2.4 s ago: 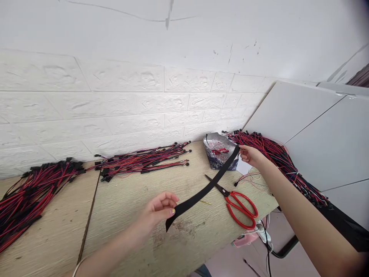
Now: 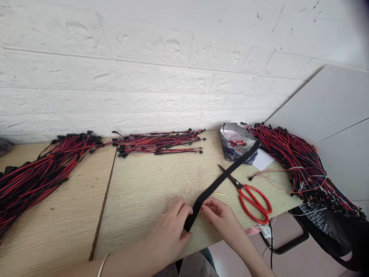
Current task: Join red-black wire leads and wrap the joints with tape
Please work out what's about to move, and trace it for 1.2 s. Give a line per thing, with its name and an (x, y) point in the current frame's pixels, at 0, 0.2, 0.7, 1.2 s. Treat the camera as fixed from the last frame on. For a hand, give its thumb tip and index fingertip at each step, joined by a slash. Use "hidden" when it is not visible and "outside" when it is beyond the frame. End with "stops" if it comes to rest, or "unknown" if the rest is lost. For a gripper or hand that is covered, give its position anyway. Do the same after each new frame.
long black tape strip with grey backing: (220, 179) (221, 177) (226, 175) (234, 173)
left hand: (183, 232)/(194, 222) (188, 226)/(199, 222) (194, 215)/(210, 219) (205, 209)/(219, 215)
right hand: (200, 206)/(202, 211) (205, 202)/(205, 209) (221, 195)/(214, 203) (227, 195)/(220, 204)

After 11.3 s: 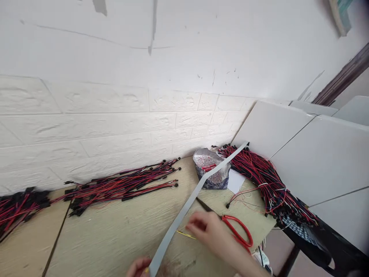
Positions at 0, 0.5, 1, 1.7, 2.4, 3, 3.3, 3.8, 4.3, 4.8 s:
long black tape strip with grey backing: hidden (196, 195) (193, 193) (196, 196) (195, 195) (197, 192) (199, 187) (206, 178) (201, 184) (205, 190)
right hand: (188, 222)/(190, 230) (163, 261)/outside (163, 263)/(169, 274) (170, 260)/(174, 266) (171, 259)/(175, 268) (175, 263)/(182, 269) (176, 273)/outside (174, 222)/(178, 230) (183, 215)/(181, 225) (189, 223)/(188, 228)

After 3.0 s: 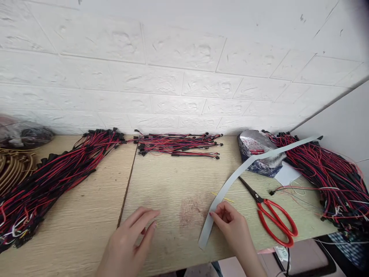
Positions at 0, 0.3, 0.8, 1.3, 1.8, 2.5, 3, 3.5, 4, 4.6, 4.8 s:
long black tape strip with grey backing: (245, 165) (250, 161) (264, 154) (262, 155) (264, 161) (256, 168) (249, 169) (249, 171) (246, 173) stops
left hand: (155, 223)/(161, 217) (168, 193)/(175, 191) (209, 149)/(212, 152) (221, 179)/(220, 181) (215, 200)/(214, 202) (215, 210)/(215, 214) (197, 221)/(197, 215) (186, 216)/(189, 222) (176, 214)/(186, 218) (177, 224)/(185, 219) (177, 224)/(185, 219)
right hand: (213, 211)/(218, 217) (216, 217)/(216, 225) (220, 181)/(222, 188) (238, 176)/(231, 184) (239, 185)/(234, 190) (227, 183)/(232, 197) (231, 183)/(232, 189) (232, 184)/(233, 189) (228, 188)/(227, 192) (239, 188)/(233, 192) (242, 186)/(236, 191)

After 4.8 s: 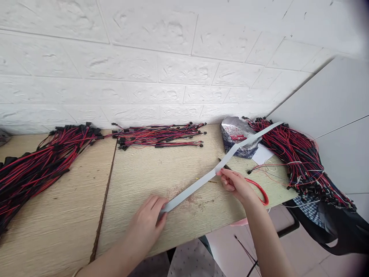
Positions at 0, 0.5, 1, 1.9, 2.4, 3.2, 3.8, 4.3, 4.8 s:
long black tape strip with grey backing: (226, 158) (224, 158) (222, 155) (217, 160) stops
red-black wire lead: hidden hidden hidden (169, 138) (129, 106) (137, 145) (139, 166) (138, 165) (146, 164)
left hand: (162, 212)/(170, 207) (159, 215)/(166, 209) (158, 210)/(162, 211) (132, 170)/(137, 160) (129, 145)/(137, 145) (105, 205)/(115, 206) (137, 205)/(143, 191) (144, 210)/(145, 193) (141, 214)/(141, 196)
right hand: (222, 169)/(217, 175) (229, 168)/(225, 174) (225, 159)/(222, 167) (194, 125)/(194, 127) (158, 17)/(163, 23) (176, 97)/(179, 99) (141, 201)/(147, 216) (129, 204)/(138, 213) (140, 184)/(147, 192)

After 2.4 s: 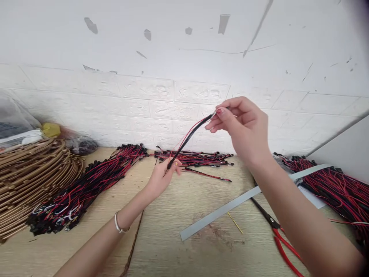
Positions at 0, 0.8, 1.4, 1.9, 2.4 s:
red-black wire lead: (187, 138) (181, 164) (177, 182) (176, 181) (182, 181)
left hand: (176, 163)/(179, 164) (153, 207)/(156, 212) (175, 215)/(175, 206) (180, 221)/(176, 209) (176, 226)/(174, 210)
right hand: (220, 107)/(223, 109) (213, 133)/(215, 134) (176, 213)/(180, 229) (169, 212)/(174, 223) (177, 197)/(181, 207)

